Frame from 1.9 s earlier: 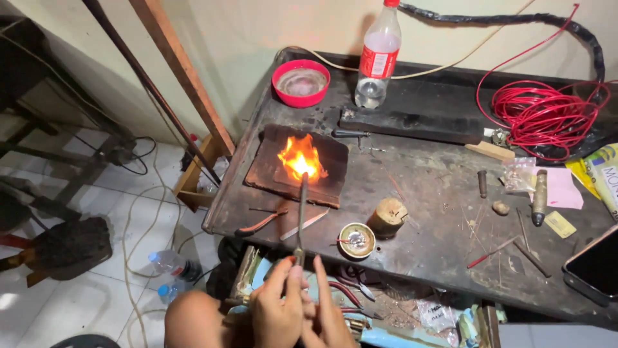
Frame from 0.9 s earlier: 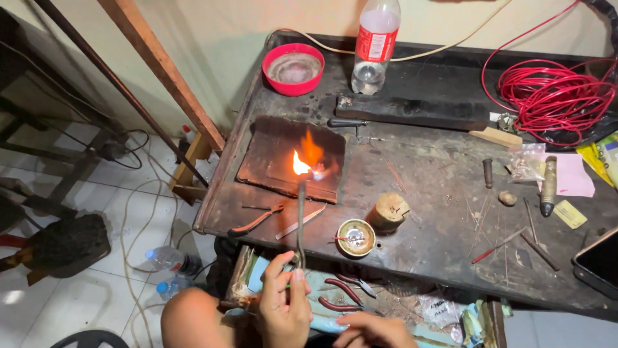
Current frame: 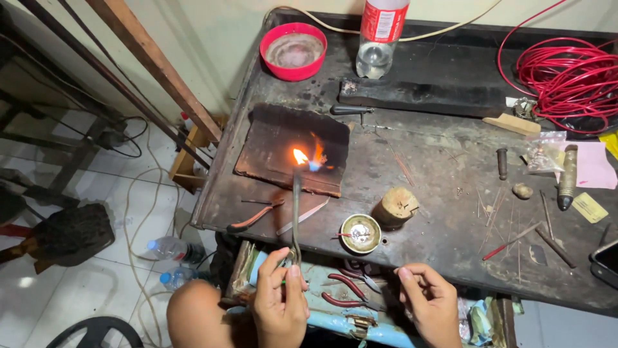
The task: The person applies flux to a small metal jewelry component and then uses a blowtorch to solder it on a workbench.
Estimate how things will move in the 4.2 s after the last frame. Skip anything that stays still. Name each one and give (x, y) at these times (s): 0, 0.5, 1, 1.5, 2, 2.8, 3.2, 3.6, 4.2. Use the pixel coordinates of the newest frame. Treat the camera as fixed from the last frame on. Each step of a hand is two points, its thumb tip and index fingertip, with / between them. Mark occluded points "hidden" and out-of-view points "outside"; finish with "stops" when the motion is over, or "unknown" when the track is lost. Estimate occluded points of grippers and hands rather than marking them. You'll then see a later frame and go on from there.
metal blowtorch with bent nozzle: (295, 237) (294, 236) (296, 232) (298, 232) (300, 232) (297, 229) (298, 229) (301, 229) (306, 229)
left hand: (293, 270)/(288, 250) (292, 272)/(288, 251) (291, 269)/(289, 248) (294, 270)/(291, 248) (296, 269)/(292, 249) (293, 266)/(291, 246) (295, 267)/(290, 244) (298, 267)/(295, 245) (300, 267)/(299, 244)

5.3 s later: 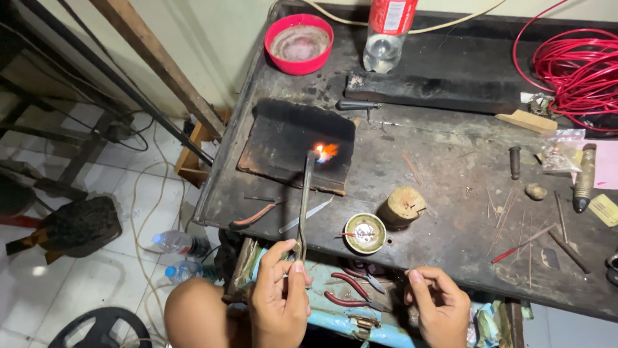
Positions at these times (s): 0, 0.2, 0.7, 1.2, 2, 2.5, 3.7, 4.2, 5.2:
metal blowtorch with bent nozzle: (302, 225) (306, 227) (310, 228) (303, 226) (299, 224) (300, 225) (302, 224) (297, 224) (349, 238)
left hand: (296, 266)/(295, 243) (299, 266)/(299, 243) (301, 265)/(303, 242) (296, 266)/(296, 240) (293, 263)/(292, 241) (294, 267)/(291, 244) (296, 267)/(293, 244) (292, 266)/(286, 246) (327, 278)/(348, 260)

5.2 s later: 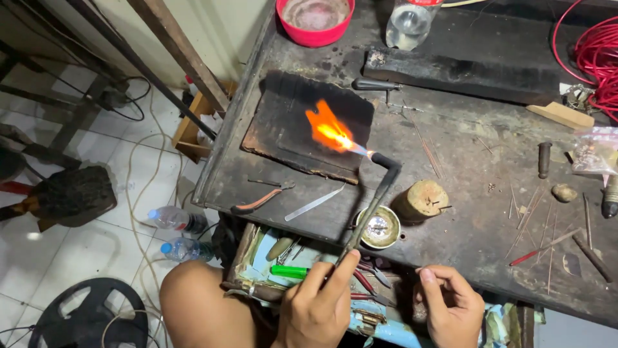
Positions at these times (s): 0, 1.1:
metal blowtorch with bent nozzle: (358, 232) (302, 213)
left hand: (333, 274)/(357, 256) (296, 259)/(291, 235)

